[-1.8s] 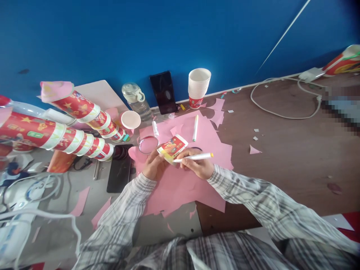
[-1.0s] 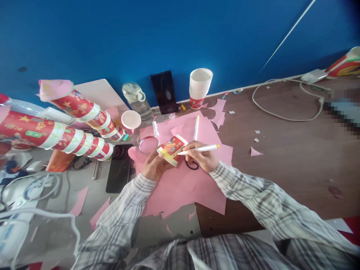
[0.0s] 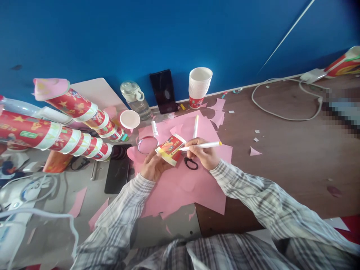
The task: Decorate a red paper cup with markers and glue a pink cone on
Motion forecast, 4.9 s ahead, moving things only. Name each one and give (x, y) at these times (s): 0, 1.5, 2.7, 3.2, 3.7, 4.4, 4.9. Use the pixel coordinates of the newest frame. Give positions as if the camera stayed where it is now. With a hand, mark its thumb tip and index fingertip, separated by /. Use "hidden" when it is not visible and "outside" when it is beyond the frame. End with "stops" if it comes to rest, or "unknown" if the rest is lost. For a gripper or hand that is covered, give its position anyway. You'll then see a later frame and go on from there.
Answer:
white marker with yellow end: (201, 146) (193, 157) (201, 145) (197, 151) (200, 146) (196, 151) (198, 149)
right hand: (189, 150)/(185, 149) (182, 157)/(179, 155) (188, 149)/(185, 149) stops

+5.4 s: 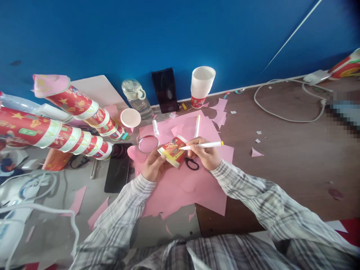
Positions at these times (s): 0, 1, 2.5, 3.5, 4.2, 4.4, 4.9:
short red paper cup: (173, 151) (173, 150) (175, 161) (185, 141) (187, 137) stops
white marker with yellow end: (202, 146) (194, 158) (196, 162) (199, 144) (203, 143) stops
pink paper cone: (133, 151) (133, 151) (133, 151) (132, 151) (154, 160) (163, 163) (170, 172)
thin pink ring: (148, 144) (148, 144) (148, 144) (148, 144) (163, 128) (165, 132) (165, 132)
left hand: (165, 156)/(166, 145) (166, 156)/(167, 147) (181, 178)/(174, 154) (134, 152)/(130, 144) (152, 154)/(150, 151) (159, 154)/(163, 150) (170, 168)/(170, 158)
right hand: (190, 149)/(186, 149) (184, 156)/(180, 154) (181, 170)/(183, 145) (187, 146)/(194, 127) (189, 144)/(199, 126) (190, 142)/(199, 125) (192, 141)/(201, 125)

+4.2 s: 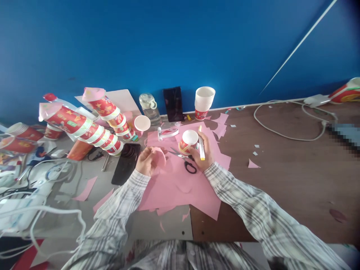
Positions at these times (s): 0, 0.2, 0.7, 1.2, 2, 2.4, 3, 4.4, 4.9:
short red paper cup: (188, 142) (189, 141) (190, 141) (190, 141) (192, 127) (188, 130) stops
white marker with yellow end: (201, 148) (202, 147) (202, 146) (201, 147) (202, 129) (198, 131) (203, 130) (203, 120) (197, 121)
pink paper cone: (158, 157) (165, 162) (170, 171) (158, 161) (168, 164) (169, 162) (158, 156) stops
left hand: (157, 151)/(155, 150) (162, 153)/(166, 151) (171, 166)/(172, 158) (160, 157)/(166, 150) (166, 160)/(170, 153) (165, 159)/(170, 153) (154, 150)/(160, 147) stops
right hand: (189, 148)/(199, 133) (190, 147)/(199, 132) (192, 146)/(201, 132) (192, 146)/(199, 133) (192, 129)/(201, 117) (189, 133)/(195, 120) (195, 131)/(203, 117) (201, 121)/(200, 118) (197, 123)/(193, 119)

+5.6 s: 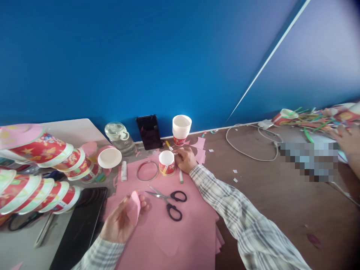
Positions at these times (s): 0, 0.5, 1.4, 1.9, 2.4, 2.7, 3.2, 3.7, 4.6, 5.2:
pink paper cone: (134, 208) (135, 207) (136, 208) (136, 204) (137, 206) (136, 208) (136, 211) (135, 213) (135, 213) (115, 207)
black-handled scissors: (168, 199) (168, 199) (168, 199) (168, 199) (168, 199) (168, 200) (168, 199) (171, 194) (168, 195) (173, 190)
left hand: (126, 201)/(132, 191) (127, 200)/(134, 191) (130, 197)/(139, 192) (130, 195)/(140, 191) (130, 195)/(140, 192) (130, 196)/(140, 195) (130, 199)/(140, 195) (129, 202)/(139, 196) (130, 204)/(139, 196) (108, 197)/(116, 191)
right hand: (176, 156)/(172, 152) (174, 154)/(175, 142) (187, 165)/(185, 157) (181, 195)/(175, 190) (178, 193)/(174, 189) (170, 206)/(171, 197) (171, 209)/(170, 198) (175, 202)/(174, 196) (171, 201)/(171, 195) (177, 195)/(176, 191)

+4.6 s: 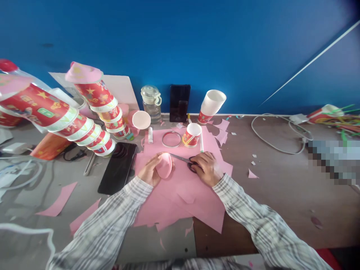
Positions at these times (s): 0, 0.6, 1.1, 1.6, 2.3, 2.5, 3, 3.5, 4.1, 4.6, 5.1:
pink paper cone: (164, 165) (148, 158) (165, 170) (174, 186) (159, 164) (166, 170) (169, 173) (169, 174) (167, 173) (170, 167) (172, 165)
black-handled scissors: (188, 161) (195, 157) (189, 164) (190, 167) (191, 171) (190, 170) (192, 170) (188, 175) (188, 175) (192, 173) (192, 173)
left hand: (162, 157)/(167, 154) (142, 148)/(149, 146) (154, 157)/(165, 153) (170, 179)/(184, 170) (153, 154)/(163, 150) (161, 160)/(170, 156) (167, 164)/(174, 159) (167, 165)/(173, 159) (164, 163)/(172, 158) (161, 154)/(172, 155) (164, 156)/(171, 154)
right hand: (192, 165)/(192, 161) (199, 161)/(199, 158) (194, 169)/(192, 162) (192, 195)/(183, 181) (198, 175)/(193, 165) (200, 172)/(192, 165) (199, 166)/(192, 161) (178, 152)/(172, 144) (189, 153)/(182, 146) (199, 167)/(195, 163) (198, 169)/(194, 166)

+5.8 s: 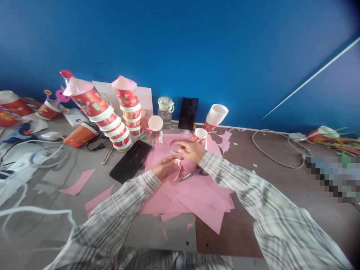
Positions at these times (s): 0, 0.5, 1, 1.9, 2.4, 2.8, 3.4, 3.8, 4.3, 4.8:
pink paper cone: (175, 170) (175, 169) (176, 160) (174, 160) (175, 161) (176, 160) stops
white glue stick: (161, 137) (160, 135) (197, 149) (184, 161) (183, 161) (182, 164) (181, 162) (182, 161) (182, 161) (182, 158)
left hand: (178, 161)/(182, 159) (178, 162)/(180, 159) (170, 151)/(176, 151) (175, 157)/(179, 153) (174, 155)/(178, 153) (174, 154)/(179, 153) (174, 154)/(178, 154) (174, 153)/(179, 154) (174, 153)/(178, 153) (173, 153)/(178, 150)
right hand: (179, 149)/(175, 143) (159, 143)/(159, 139) (196, 151)/(196, 148) (182, 164)/(180, 158) (182, 165)/(179, 156) (180, 166)/(177, 161) (180, 165)/(178, 158) (181, 164)/(179, 157) stops

